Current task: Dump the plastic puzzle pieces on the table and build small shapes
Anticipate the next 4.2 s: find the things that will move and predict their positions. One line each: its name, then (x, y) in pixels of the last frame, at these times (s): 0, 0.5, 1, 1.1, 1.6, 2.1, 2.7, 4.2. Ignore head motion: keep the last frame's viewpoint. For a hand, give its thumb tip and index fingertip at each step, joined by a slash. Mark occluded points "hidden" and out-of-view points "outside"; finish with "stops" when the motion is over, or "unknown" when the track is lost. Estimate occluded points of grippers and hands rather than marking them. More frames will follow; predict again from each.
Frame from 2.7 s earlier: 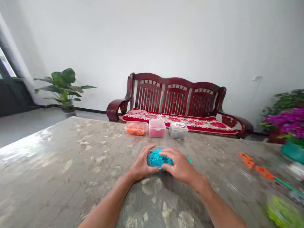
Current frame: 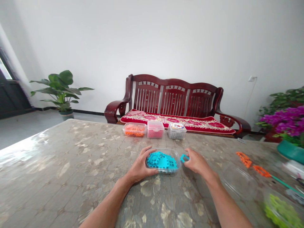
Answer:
small blue puzzle piece: (175, 157) (169, 153) hidden hidden hidden hidden hidden hidden
clear plastic lid: (239, 182) (239, 182) (239, 182) (239, 182) (239, 182) (239, 182) (239, 182) (176, 154)
left hand: (158, 172)/(156, 150) (158, 172)/(156, 153) (157, 172)/(157, 159) (157, 172)/(157, 159) (157, 171)/(157, 159) (158, 170)/(157, 154) (157, 169)/(157, 157) (157, 170)/(152, 145)

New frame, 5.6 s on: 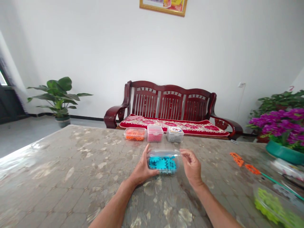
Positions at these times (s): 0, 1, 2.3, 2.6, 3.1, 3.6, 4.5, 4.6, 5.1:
clear plastic lid: (165, 153) (154, 151) (159, 154) (162, 158) (162, 158) (160, 159) (161, 160) (160, 160) (163, 159)
left hand: (159, 171)/(148, 145) (146, 155)/(148, 151) (151, 158)/(153, 155) (152, 162)/(157, 157) (149, 158)/(153, 149) (146, 156)/(152, 150) (149, 159)/(153, 151) (149, 159)/(153, 151) (150, 157)/(148, 148)
right hand: (182, 154)/(182, 154) (172, 153)/(170, 153) (180, 152)/(177, 151) (175, 159)/(174, 151) (174, 162)/(173, 157) (170, 160)/(167, 152) (168, 160)/(167, 152) (168, 160)/(167, 152) (175, 158)/(172, 152)

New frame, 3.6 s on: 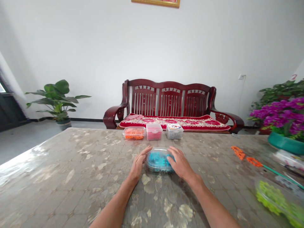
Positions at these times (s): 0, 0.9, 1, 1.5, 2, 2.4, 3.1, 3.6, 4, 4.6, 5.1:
clear container of blue puzzle pieces: (159, 162) (160, 162) (159, 162) (162, 161) (174, 157) (193, 148) (201, 145) (199, 139) stops
clear plastic lid: (159, 157) (160, 158) (159, 158) (161, 156) (174, 154) (192, 145) (200, 142) (200, 136) stops
left hand: (146, 154)/(151, 148) (149, 157)/(153, 149) (149, 157)/(153, 149) (149, 156)/(147, 147) (168, 163)/(165, 152) (189, 153)/(183, 144) (173, 175)/(177, 164) (166, 181)/(170, 169) (165, 172)/(166, 162) (164, 168)/(162, 158) (161, 172)/(158, 161)
right hand: (170, 157)/(167, 150) (168, 157)/(166, 149) (168, 157)/(167, 150) (175, 155)/(172, 149) (207, 158)/(200, 155) (208, 157)/(202, 154) (200, 153)/(198, 145) (199, 144)/(194, 138) (202, 144)/(200, 138) (192, 159)/(196, 154) (191, 168)/(195, 161)

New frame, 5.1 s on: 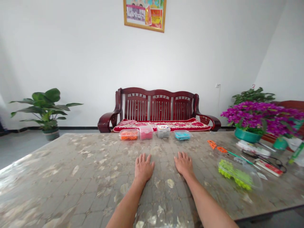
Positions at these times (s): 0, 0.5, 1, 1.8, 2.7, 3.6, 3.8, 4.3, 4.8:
clear container for green puzzle pieces: (237, 175) (237, 175) (237, 175) (237, 175) (212, 165) (151, 153) stops
clear plastic lid: (239, 170) (239, 170) (239, 170) (239, 170) (213, 161) (150, 149) stops
bunch of green puzzle pieces: (236, 175) (236, 175) (236, 175) (236, 175) (212, 165) (151, 153) stops
right hand: (176, 157)/(179, 153) (176, 157)/(178, 154) (177, 157)/(178, 154) (181, 161)/(179, 157) (198, 160)/(194, 153) (157, 159)/(154, 157) (159, 158)/(155, 155) (159, 157)/(155, 157) (158, 156)/(155, 156)

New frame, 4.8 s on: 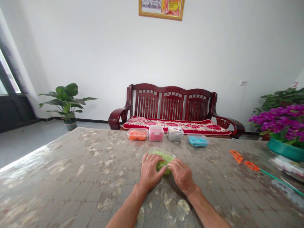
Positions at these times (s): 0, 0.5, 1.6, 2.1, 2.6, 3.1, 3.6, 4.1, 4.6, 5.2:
clear container for green puzzle pieces: (161, 161) (161, 161) (163, 163) (164, 164) (163, 159) (163, 155) (163, 154) (163, 155) (164, 157) (165, 152)
clear plastic lid: (161, 157) (162, 156) (188, 150) (198, 160) stops
left hand: (165, 167)/(165, 163) (160, 165)/(160, 163) (150, 158)/(147, 148) (150, 157)/(149, 151) (150, 157)/(148, 150) (153, 158)/(146, 148) (153, 158)/(149, 150) (153, 158)/(150, 148) stops
right hand: (171, 167)/(168, 166) (167, 165)/(163, 159) (192, 155)/(189, 150) (188, 160)/(184, 157) (175, 158)/(172, 154) (172, 163)/(173, 149) (175, 164)/(175, 150) (176, 164)/(175, 150) (180, 161)/(178, 150) (179, 159)/(179, 150)

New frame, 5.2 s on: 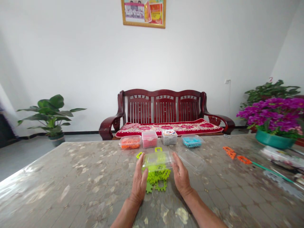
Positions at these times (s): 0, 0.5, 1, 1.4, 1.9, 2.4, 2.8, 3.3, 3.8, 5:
clear container for green puzzle pieces: (158, 159) (159, 162) (158, 166) (155, 162) (154, 160) (155, 160) (157, 162) (158, 166) (160, 173) (182, 161)
clear plastic lid: (192, 161) (192, 161) (192, 161) (192, 161) (193, 161) (175, 146) (160, 159) (159, 163) (160, 169) (182, 158)
left hand: (145, 168)/(143, 156) (145, 168)/(145, 156) (145, 167)/(143, 156) (140, 163)/(141, 156) (140, 162)/(140, 156) (141, 161)/(143, 157) (142, 160)/(145, 155) (147, 164)/(146, 157) (146, 163)/(149, 157) (138, 163)/(141, 158)
right hand: (174, 163)/(172, 154) (174, 162)/(172, 154) (173, 162)/(171, 155) (177, 162)/(174, 155) (191, 166)/(189, 163) (183, 160)/(178, 156) (171, 170)/(163, 168) (173, 164)/(173, 155) (175, 162)/(170, 156) (192, 152)/(191, 158)

